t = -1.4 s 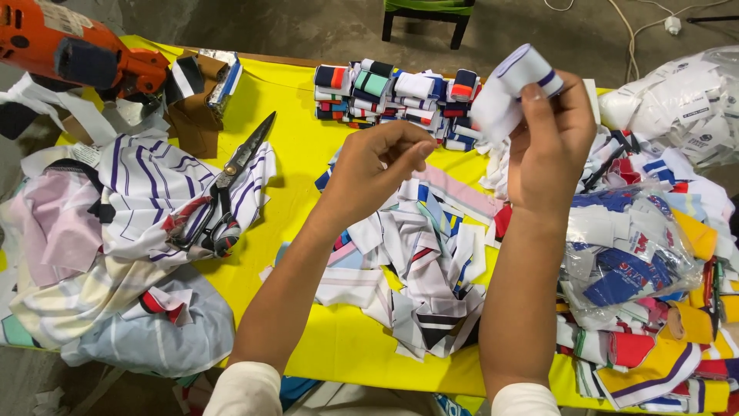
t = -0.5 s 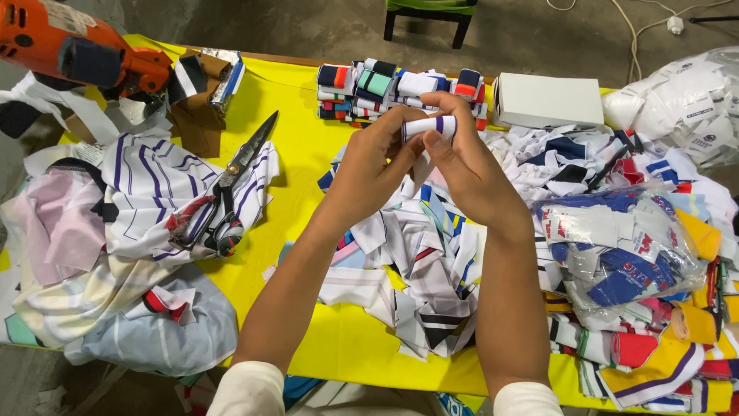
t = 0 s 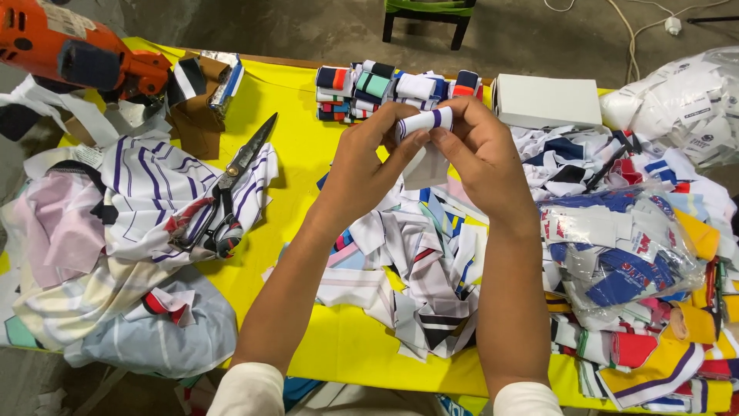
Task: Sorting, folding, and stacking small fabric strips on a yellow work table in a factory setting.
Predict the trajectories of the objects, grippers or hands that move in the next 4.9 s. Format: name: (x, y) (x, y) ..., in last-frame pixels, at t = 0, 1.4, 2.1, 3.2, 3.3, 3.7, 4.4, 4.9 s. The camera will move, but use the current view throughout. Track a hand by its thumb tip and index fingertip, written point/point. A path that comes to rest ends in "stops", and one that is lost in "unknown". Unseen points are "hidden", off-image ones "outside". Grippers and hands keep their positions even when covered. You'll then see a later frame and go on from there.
left hand: (423, 140)/(423, 115) (421, 136)/(424, 114) (418, 143)/(430, 117) (424, 133)/(424, 122) (423, 136)/(424, 122) (424, 128)/(423, 120) (405, 117)/(406, 121) (408, 116)/(406, 122)
right hand: (436, 131)/(428, 113) (442, 143)/(443, 115) (449, 143)/(439, 116) (430, 138)/(426, 123) (433, 136)/(429, 123) (434, 129)/(425, 126) (409, 140)/(401, 141) (412, 140)/(399, 142)

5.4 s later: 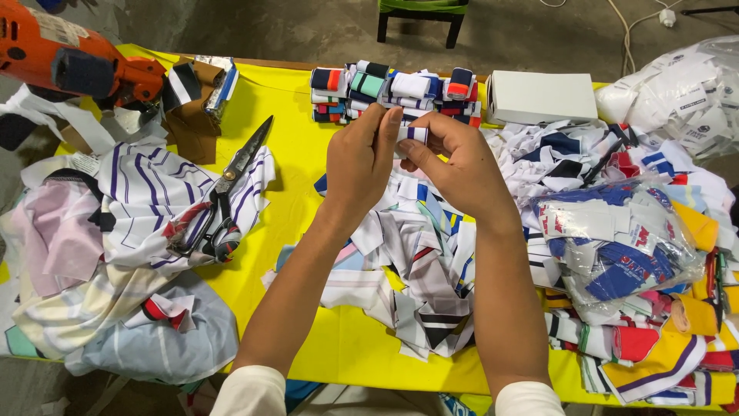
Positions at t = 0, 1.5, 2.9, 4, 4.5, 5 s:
white fabric strip with purple stripes: (413, 135) (414, 132) (469, 105) (477, 56) (459, 106) (454, 113)
left hand: (401, 117)/(399, 127) (403, 119)/(398, 125) (412, 134)/(408, 141) (425, 174)/(419, 176) (420, 171)/(418, 176) (420, 170)/(419, 174)
right hand: (400, 140)/(390, 139) (405, 139)/(400, 130) (480, 107)/(479, 104) (486, 53)/(492, 50) (470, 107)/(477, 100) (464, 114)/(477, 118)

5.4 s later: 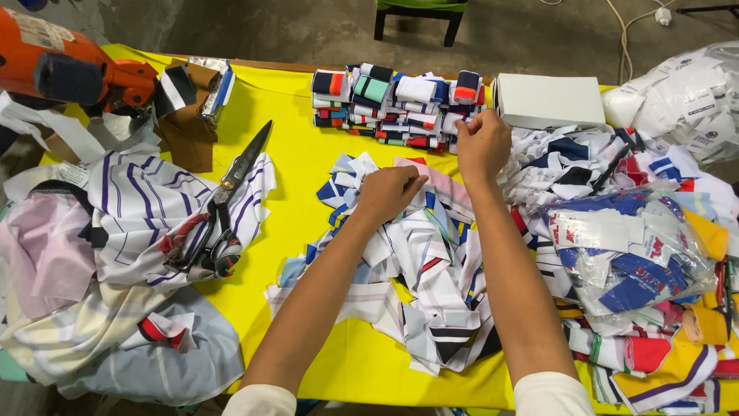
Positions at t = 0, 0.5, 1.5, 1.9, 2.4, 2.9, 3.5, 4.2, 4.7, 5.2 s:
mint green fabric strip with black stripe and white edges: hidden hidden hidden (399, 200) (388, 214) (415, 213) (430, 186) (580, 156) (473, 227) (391, 189)
left hand: (423, 177)/(420, 182) (425, 177)/(421, 182) (410, 198)/(411, 181) (381, 209)/(393, 194) (356, 211)/(364, 189) (421, 210)/(421, 185) (412, 146)/(420, 132) (415, 219)/(413, 186) (404, 273)/(418, 257) (334, 153)/(375, 127)
right hand: (459, 126)/(468, 131) (458, 142)/(454, 133) (451, 180)/(448, 172) (429, 231)/(411, 209) (451, 221)/(434, 197) (419, 209)/(409, 185) (449, 179)/(439, 171) (731, 126)/outside (548, 149)/(549, 138) (396, 217)/(395, 185)

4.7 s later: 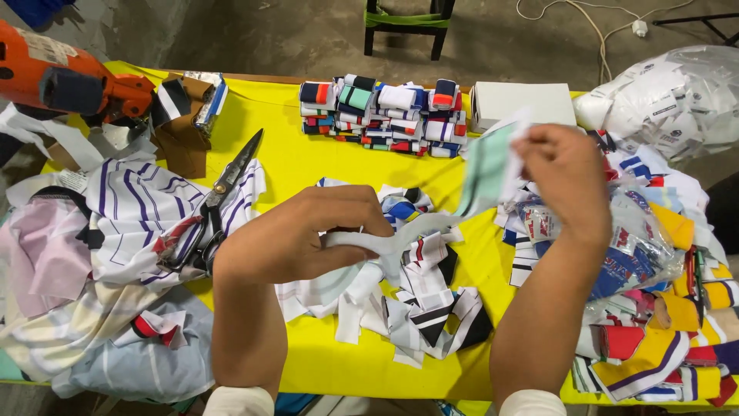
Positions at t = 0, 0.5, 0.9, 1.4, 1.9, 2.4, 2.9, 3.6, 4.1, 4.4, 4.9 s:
mint green fabric strip with black stripe and white edges: (445, 217) (367, 183) (397, 186) (386, 208) (418, 190) (399, 191) (384, 214) (387, 216) (390, 213) stops
left hand: (376, 256)/(388, 241) (313, 151)/(348, 125) (386, 183)/(403, 137) (374, 173)/(396, 146) (388, 190)/(401, 164) (426, 201)/(420, 135) (380, 186)/(397, 138) (374, 177)/(389, 164) (388, 177)/(394, 158) (389, 177)/(397, 159) (392, 175)/(400, 159)
right hand: (514, 146)/(516, 136) (372, 209)/(373, 181) (396, 224)/(381, 167) (424, 178)/(434, 139) (458, 160)/(445, 145) (407, 172)/(402, 161) (386, 177)/(383, 153) (393, 180)/(390, 174) (406, 170)/(393, 164) (408, 172)/(395, 162) (413, 169)/(403, 159)

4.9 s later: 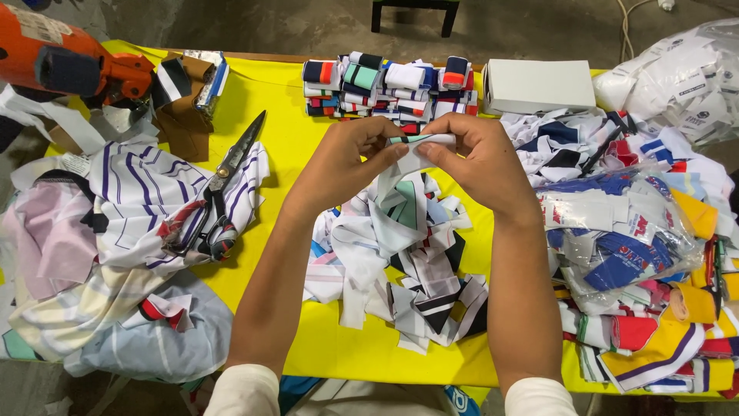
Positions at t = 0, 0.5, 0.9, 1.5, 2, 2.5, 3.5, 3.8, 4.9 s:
mint green fabric strip with black stripe and white edges: (401, 193) (490, 143) (497, 143) (513, 192) (427, 195) (421, 189) (413, 184) (418, 180) (426, 185)
left hand: (400, 156)/(410, 138) (446, 191)/(442, 159) (381, 203)/(400, 145) (391, 214)/(388, 151) (414, 161)/(424, 145) (409, 158)/(414, 132) (407, 131)/(411, 113) (410, 143)/(414, 116) (396, 148)/(420, 136)
right hand: (423, 149)/(413, 138) (572, 78)/(584, 77) (663, 88)/(668, 82) (656, 83)/(667, 88) (451, 159)/(444, 146) (430, 143)/(423, 131) (422, 144)/(413, 127) (428, 139)/(419, 120) (450, 137)/(437, 122)

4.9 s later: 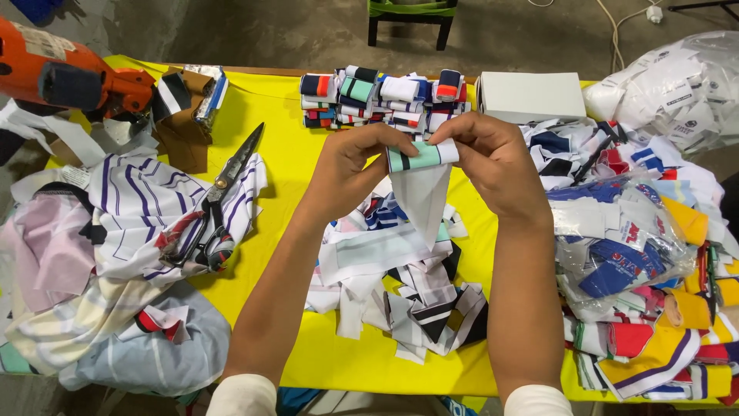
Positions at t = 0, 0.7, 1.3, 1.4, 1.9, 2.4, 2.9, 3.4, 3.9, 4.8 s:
mint green fabric strip with black stripe and white edges: (420, 194) (417, 171) (525, 174) (532, 182) (399, 199) (369, 209) (396, 209) (390, 207) (382, 213) (333, 185)
large black tailor scissors: (212, 195) (212, 195) (212, 195) (212, 195) (212, 195) (212, 195) (212, 195) (228, 186) (372, 110) (394, 160)
left hand: (391, 158)/(413, 147) (434, 173)/(424, 130) (369, 221)/(383, 193) (353, 224)/(372, 196) (267, 135)/(261, 124) (350, 218)/(361, 195) (378, 209)/(376, 195) (372, 208)/(368, 202) (343, 195)/(350, 186) (416, 191)/(429, 176)
right hand: (442, 147)/(430, 134) (460, 124)/(443, 131) outside outside (516, 238)/(501, 261) (385, 238)/(369, 234) (211, 263)/(210, 251) (205, 241)/(203, 215) (439, 72)/(449, 69) (422, 235)/(433, 217)

